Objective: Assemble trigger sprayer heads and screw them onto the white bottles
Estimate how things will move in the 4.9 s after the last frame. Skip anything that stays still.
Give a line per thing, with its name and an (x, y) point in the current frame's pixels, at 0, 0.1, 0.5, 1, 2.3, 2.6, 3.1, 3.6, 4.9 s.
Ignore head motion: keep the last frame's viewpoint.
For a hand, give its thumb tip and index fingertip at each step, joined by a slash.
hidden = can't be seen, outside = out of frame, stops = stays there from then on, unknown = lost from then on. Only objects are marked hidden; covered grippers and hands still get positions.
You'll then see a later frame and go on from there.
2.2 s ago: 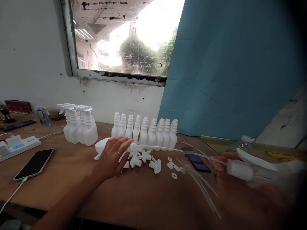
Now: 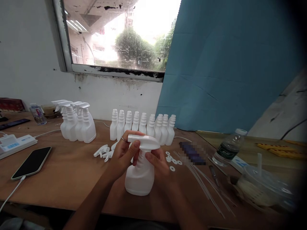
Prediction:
white plastic bottle: (140, 176) (140, 178) (138, 177) (138, 178) (136, 169) (100, 123) (95, 130) stops
white trigger sprayer head with tube: (144, 142) (145, 143) (144, 143) (144, 143) (132, 129) (83, 96) (90, 108) stops
white trigger sprayer head: (101, 151) (101, 151) (101, 151) (101, 151) (101, 151) (101, 151) (101, 151) (101, 151) (135, 182)
small white ring gasket: (172, 169) (172, 169) (172, 169) (172, 169) (172, 169) (172, 169) (172, 169) (172, 169) (158, 173)
left hand: (140, 142)/(143, 138) (140, 142)/(143, 138) (139, 143)/(143, 138) (139, 142)/(143, 139) (125, 170)/(126, 157) (99, 131)/(93, 126) (95, 134)/(91, 131) (97, 133)/(92, 130) (137, 183)/(141, 176)
right hand: (141, 153)/(139, 144) (140, 153)/(140, 143) (140, 155)/(142, 151) (140, 155)/(140, 146) (152, 164)/(146, 145) (156, 171)/(154, 165) (151, 179)/(147, 183) (150, 181)/(146, 186) (161, 175)/(158, 176)

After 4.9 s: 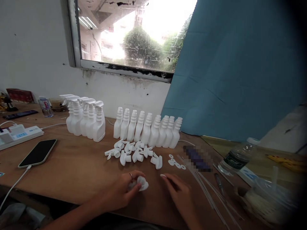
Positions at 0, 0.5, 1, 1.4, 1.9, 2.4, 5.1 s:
white trigger sprayer head: (141, 183) (142, 186) (143, 188) stops
small white ring gasket: (163, 175) (144, 183) hidden hidden hidden hidden hidden
left hand: (140, 184)/(144, 177) (141, 191)/(145, 182) (141, 193)/(144, 192) (139, 191)/(140, 192) (137, 193)/(145, 188) (140, 196)/(145, 188) (141, 198)/(143, 187)
right hand: (164, 178)/(162, 178) (150, 194)/(142, 183) (147, 194)/(141, 189) (153, 191)/(147, 182) unknown

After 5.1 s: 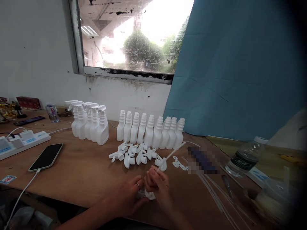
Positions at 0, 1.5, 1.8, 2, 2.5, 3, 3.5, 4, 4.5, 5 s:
white plastic bottle: (121, 127) (120, 127) (120, 130) (127, 144) (133, 149) (150, 179) (147, 181) stops
white trigger sprayer head: (148, 193) hidden hidden (288, 217) (257, 193) (165, 141) (152, 143) (152, 145) stops
thin translucent dip tube: (169, 157) hidden hidden (201, 161) (186, 165) hidden hidden hidden hidden hidden
left hand: (146, 202)/(147, 191) (122, 121)/(119, 118) (122, 127)/(121, 121) (131, 145)/(133, 134) (137, 157)/(146, 143) (147, 170)/(153, 154) (140, 159)/(131, 139) (148, 144)/(146, 138) (148, 146)/(148, 141) (146, 147)/(148, 142)

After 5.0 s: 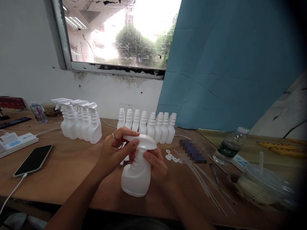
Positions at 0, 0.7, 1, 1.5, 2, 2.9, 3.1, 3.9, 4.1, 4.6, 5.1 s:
white plastic bottle: (136, 177) (135, 178) (134, 179) (135, 180) (134, 182) (103, 130) (102, 129) (101, 128) (101, 128) stops
white trigger sprayer head: (142, 142) (142, 143) (140, 143) (140, 142) (137, 146) (100, 108) (97, 107) (97, 107) stops
left hand: (136, 142)/(137, 137) (136, 143)/(137, 139) (136, 143)/(137, 140) (119, 149)/(121, 137) (127, 191)/(131, 168) (103, 135)/(98, 132) (102, 135)/(97, 132) (101, 133)/(96, 130) (101, 133)/(96, 129) (100, 132)/(95, 128) (100, 132)/(94, 127)
right hand: (141, 153)/(139, 146) (142, 152)/(137, 145) (138, 154)/(139, 150) (129, 159)/(130, 156) (130, 161)/(129, 157) (149, 177)/(143, 176) (147, 181)/(141, 181) (148, 183)/(142, 186) stops

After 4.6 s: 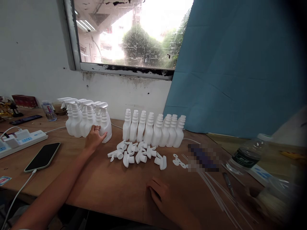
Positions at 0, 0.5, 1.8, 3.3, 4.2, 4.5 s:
white trigger sprayer head: (116, 155) (116, 155) (117, 156) (146, 186) stops
small white ring gasket: (186, 166) (186, 166) (184, 166) (159, 177) (147, 181) hidden
left hand: (106, 132)/(101, 128) (106, 132)/(100, 127) (119, 160)/(124, 153) (143, 190)/(149, 173) (142, 197)/(148, 189) (142, 194)/(145, 189)
right hand: (154, 189)/(148, 191) (154, 188)/(148, 191) (189, 172)/(182, 169) (164, 181)/(162, 182) (150, 191)/(145, 186) (150, 190)/(144, 187)

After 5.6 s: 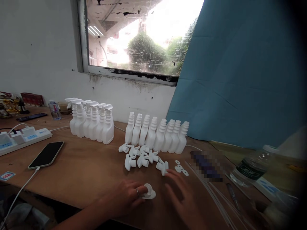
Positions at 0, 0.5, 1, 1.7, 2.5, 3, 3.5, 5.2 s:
white trigger sprayer head: (148, 192) (148, 191) (149, 191) (147, 191) (147, 193) (146, 194) (145, 193) (270, 180)
thin translucent dip tube: hidden (212, 194) (192, 179) (157, 154) (159, 158) (154, 160) (154, 158) (211, 146)
left hand: (144, 200)/(145, 195) (142, 200)/(144, 193) (142, 200)/(146, 189) (143, 201)/(148, 185) (143, 201)/(149, 188) (144, 199)/(149, 188) (144, 200)/(147, 188) (138, 117)/(134, 112)
right hand: (171, 186)/(167, 178) (213, 198)/(215, 203) unknown

